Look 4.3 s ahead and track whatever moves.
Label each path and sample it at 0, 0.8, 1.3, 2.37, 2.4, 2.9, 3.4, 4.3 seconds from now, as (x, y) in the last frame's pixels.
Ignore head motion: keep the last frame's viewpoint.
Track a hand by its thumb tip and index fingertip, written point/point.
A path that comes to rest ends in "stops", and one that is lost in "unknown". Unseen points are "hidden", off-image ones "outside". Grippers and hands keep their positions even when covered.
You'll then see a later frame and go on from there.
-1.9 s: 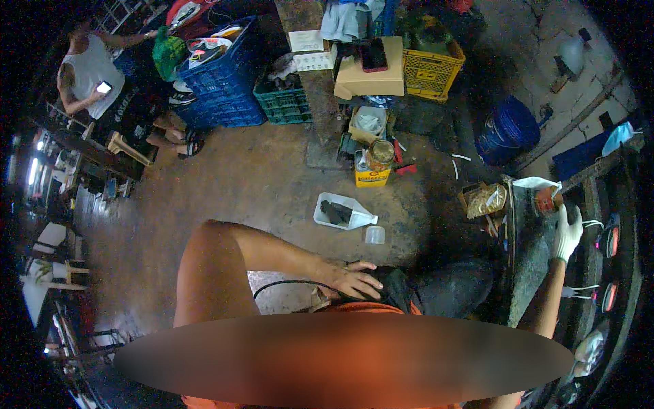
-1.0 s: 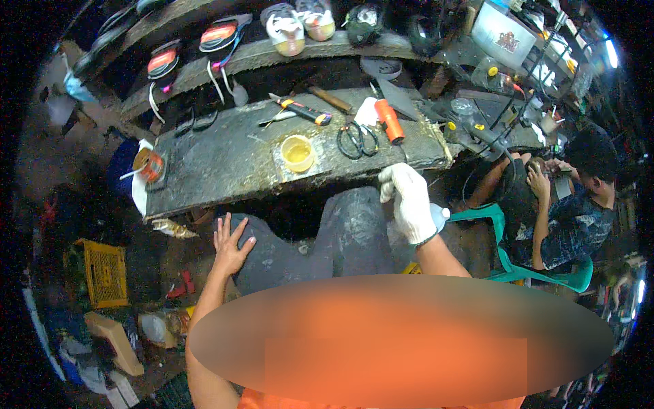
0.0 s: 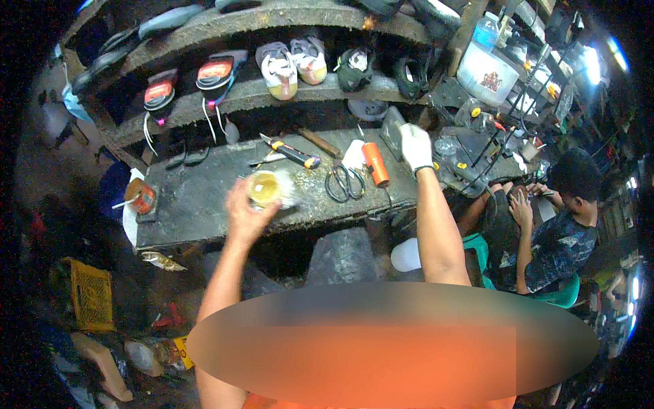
small clear cup of yellow glue: (265, 190) hidden hidden (391, 149) (391, 149) (391, 149) hidden hidden
flat gray square sheet: (394, 130) (208, 190) (314, 193) (399, 132) stops
black shoe with white sole: (437, 14) (437, 14) (437, 14) (437, 14) (437, 14) (478, 50) (292, 217) (289, 277)
left hand: (276, 205)/(254, 181) (230, 216)/(214, 203) (306, 242)/(285, 190) (222, 248)/(210, 251) (222, 248)/(208, 250) (270, 263)/(263, 239) (222, 196)/(261, 172) (301, 243)/(303, 243)
right hand: (399, 124)/(401, 128) (221, 219)/(212, 198) (318, 199)/(311, 187) (423, 55)/(460, 59) (425, 36)/(467, 47) (475, 89)/(469, 96) (317, 277)/(322, 252) (366, 154)/(370, 153)

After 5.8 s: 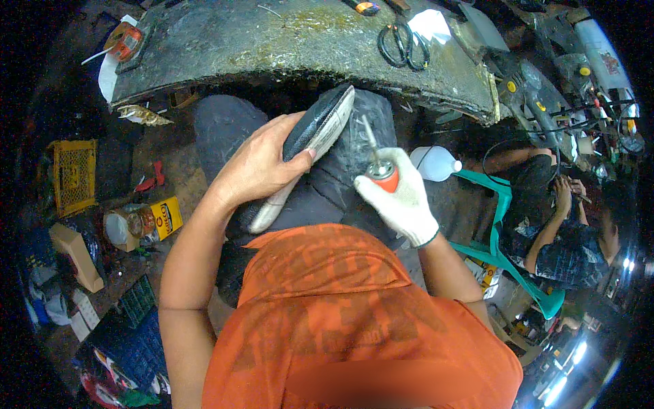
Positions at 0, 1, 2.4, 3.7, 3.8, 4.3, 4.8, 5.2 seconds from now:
orange canister with metal nozzle: (384, 178) (376, 181) (357, 169) (374, 165) (375, 166) (371, 168) stops
left hand: (312, 158)/(306, 109) (296, 87)/(313, 120) (310, 97)/(301, 134) (335, 105)/(315, 133) (336, 106)/(314, 132) (336, 106)/(311, 132) (336, 106)/(314, 131) (320, 99)/(316, 127)
right hand: (356, 182)/(373, 159) (346, 188)/(366, 167) (333, 178)/(358, 161) (347, 172)/(372, 160) (350, 175)/(372, 160) (347, 175)/(369, 156) (344, 177)/(366, 158) (347, 184)/(367, 157)

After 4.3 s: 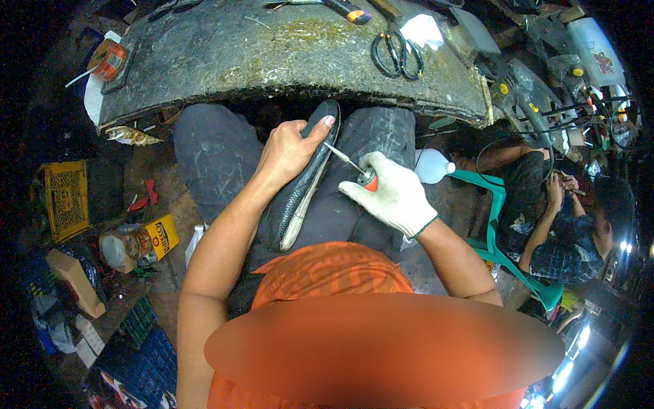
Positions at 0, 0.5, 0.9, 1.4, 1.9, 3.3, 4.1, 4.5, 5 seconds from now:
black shoe with white sole: (300, 179) (300, 179) (298, 177) (411, 13) hidden hidden hidden hidden hidden
black shoe with white sole: hidden hidden hidden hidden hidden hidden (246, 188) (256, 151) (304, 180)
orange canister with metal nozzle: (369, 181) (366, 183) (369, 183) (429, 184) (541, 95) (513, 133) (349, 208) (467, 190) (403, 190)
left hand: (331, 120)/(305, 146) (330, 120)/(308, 146) (313, 114)/(310, 141) outside unknown
right hand: (345, 190)/(365, 169) (342, 192)/(363, 171) (346, 199)/(363, 170) (424, 166)/(443, 147) (565, 83)/(571, 96) (514, 107)/(539, 112) (315, 204)/(330, 163) (455, 163)/(466, 147) (379, 195)/(392, 177)

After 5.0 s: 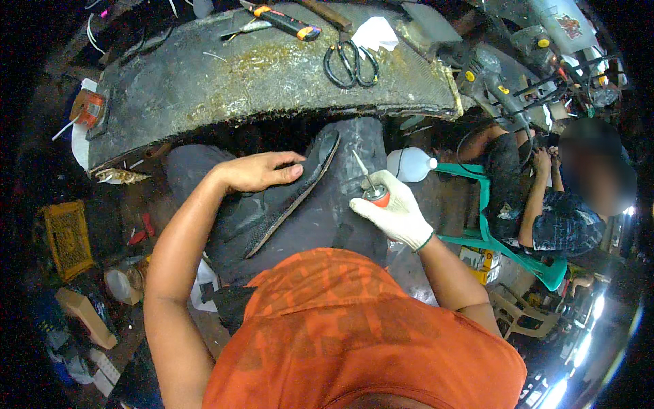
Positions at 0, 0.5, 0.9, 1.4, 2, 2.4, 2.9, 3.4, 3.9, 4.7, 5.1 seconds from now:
orange canister with metal nozzle: (378, 196) (360, 202) (354, 197) (351, 198) (349, 201) (351, 198) (353, 195) (353, 194) (350, 199) stops
left hand: (303, 172)/(306, 167) (303, 148)/(305, 145) (305, 147)/(306, 144) (310, 148)/(306, 143) (310, 147)/(303, 144) (310, 147)/(303, 145) (312, 147)/(300, 148) (313, 148)/(299, 148) stops
right hand: (353, 205)/(366, 184) (338, 213)/(353, 195) (333, 203)/(349, 190) stops

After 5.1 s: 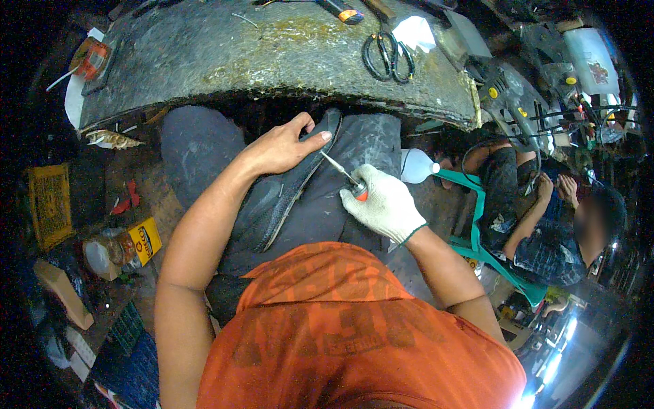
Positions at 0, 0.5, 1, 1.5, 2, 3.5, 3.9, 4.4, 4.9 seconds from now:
orange canister with metal nozzle: (360, 192) (356, 194) (351, 199) (349, 184) (347, 187) (347, 181) (346, 188) (346, 187) (349, 181)
left hand: (328, 137)/(308, 132) (327, 136)/(306, 134) (323, 128)/(307, 131) (318, 120)/(307, 127) (314, 113)/(304, 119) stops
right hand: (344, 194)/(359, 185) (342, 197)/(356, 185) (339, 200)/(352, 186) (334, 187)/(348, 176) stops

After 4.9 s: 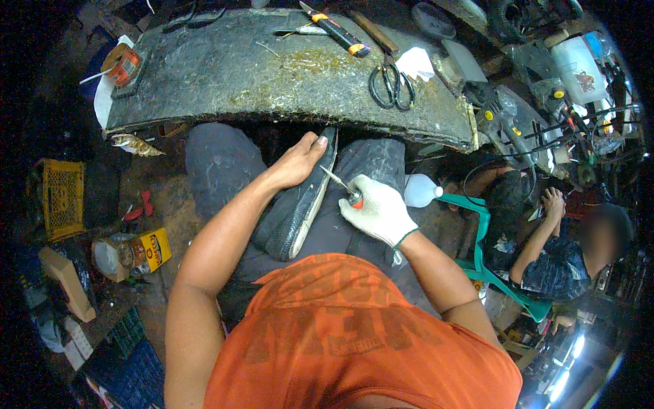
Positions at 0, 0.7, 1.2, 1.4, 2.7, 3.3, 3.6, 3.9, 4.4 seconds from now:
orange canister with metal nozzle: (356, 199) (357, 195) (360, 193) (362, 191) (373, 182) (369, 189) (364, 192) (357, 202) (348, 218)
left hand: (324, 138)/(317, 146) (325, 138)/(316, 143) (327, 142)/(317, 146) (326, 141)/(316, 147) (330, 143)/(319, 150) (329, 143)/(320, 149) (328, 140)/(321, 146) (325, 135)/(321, 135) (324, 131)/(317, 131)
right hand: (342, 204)/(354, 195) (344, 199)/(357, 190) (345, 198)/(358, 188) (347, 197)/(360, 189) (364, 186)/(376, 176) (361, 194)/(371, 183) (350, 199)/(361, 189) (344, 207)/(354, 195) (338, 223)/(345, 211)

